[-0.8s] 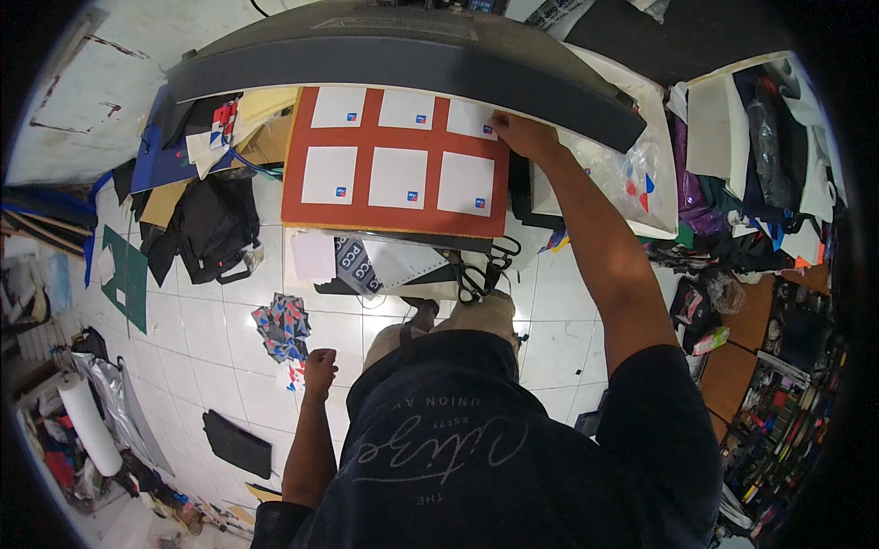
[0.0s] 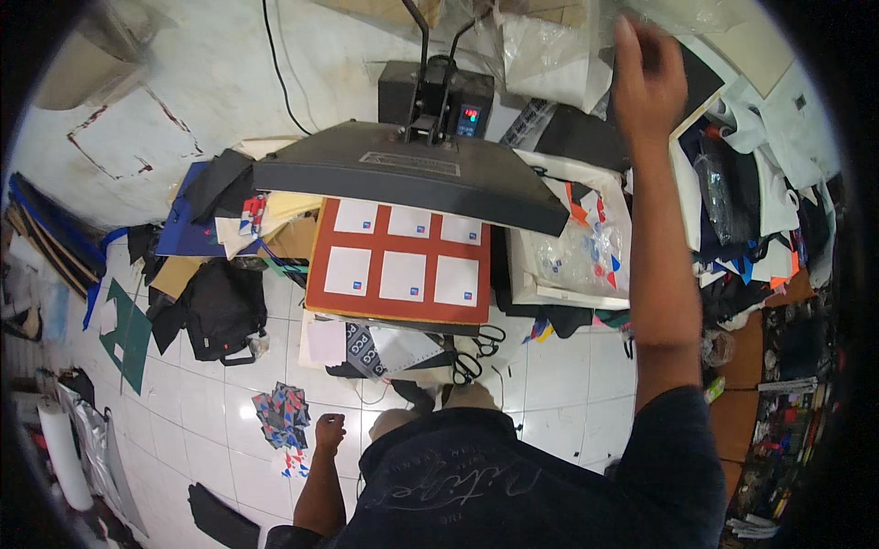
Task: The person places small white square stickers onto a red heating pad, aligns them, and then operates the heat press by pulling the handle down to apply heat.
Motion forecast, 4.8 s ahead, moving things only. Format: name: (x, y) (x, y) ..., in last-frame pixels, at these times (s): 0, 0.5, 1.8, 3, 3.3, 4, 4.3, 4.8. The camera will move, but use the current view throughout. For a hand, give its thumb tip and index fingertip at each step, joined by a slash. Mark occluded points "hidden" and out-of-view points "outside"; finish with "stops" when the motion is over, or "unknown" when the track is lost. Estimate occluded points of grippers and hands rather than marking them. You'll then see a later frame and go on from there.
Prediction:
black heat press lid with handle: (412, 167) (407, 179) (400, 218) (413, 204) (420, 194) (427, 203) stops
left hand: (343, 416)/(341, 417) (375, 461)/(375, 462) (410, 503)/(413, 505) (330, 526)/(337, 527) (338, 535)/(345, 534) (330, 532)/(337, 532) (322, 528)/(329, 528) (314, 521)/(320, 522)
right hand: (611, 34)/(621, 28) outside (382, 293)/(389, 267) (417, 263)/(424, 224) (434, 247)/(439, 209) (433, 250)/(441, 209) (428, 252)/(439, 215) (425, 261)/(436, 225)

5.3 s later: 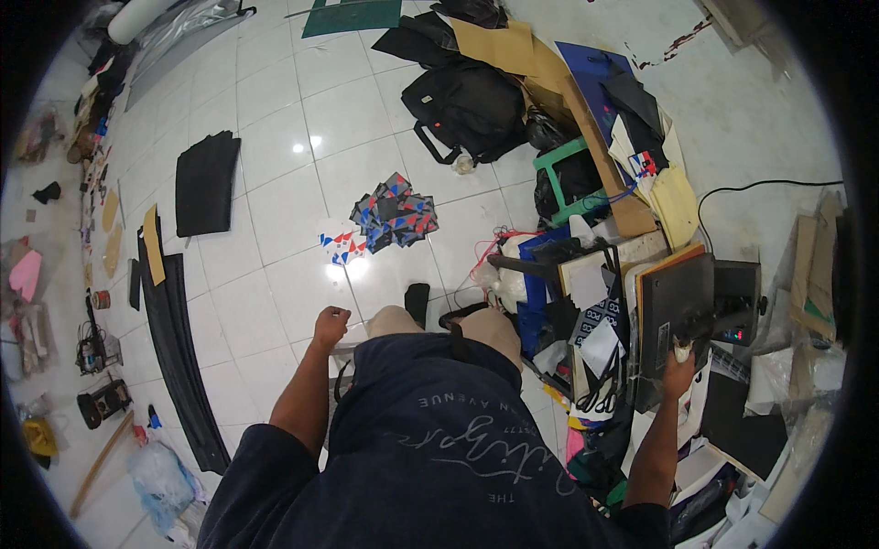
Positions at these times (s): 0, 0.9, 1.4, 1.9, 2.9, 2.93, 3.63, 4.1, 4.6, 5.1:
black heat press lid with handle: (676, 321) (678, 318) (692, 327) (694, 324) (696, 323) (695, 322) (703, 312) (705, 316) (705, 319) (728, 330)
left hand: (349, 312)/(344, 315) (471, 321)/(460, 318) (613, 278)/(608, 278) (621, 243)/(614, 256) (609, 252)/(611, 259) (608, 251)/(610, 258) (605, 255)/(602, 262) (597, 258)/(591, 265) (540, 249)/(534, 252) (465, 239)/(462, 233)
right hand: (673, 351)/(687, 352) (664, 353)/(675, 350) (654, 352)/(663, 350) (651, 353)/(659, 352) (654, 361)/(654, 357) (654, 360)/(654, 356) (670, 374)/(669, 370) (672, 372)/(676, 369) (675, 374)/(684, 369) (762, 373)/(771, 367)

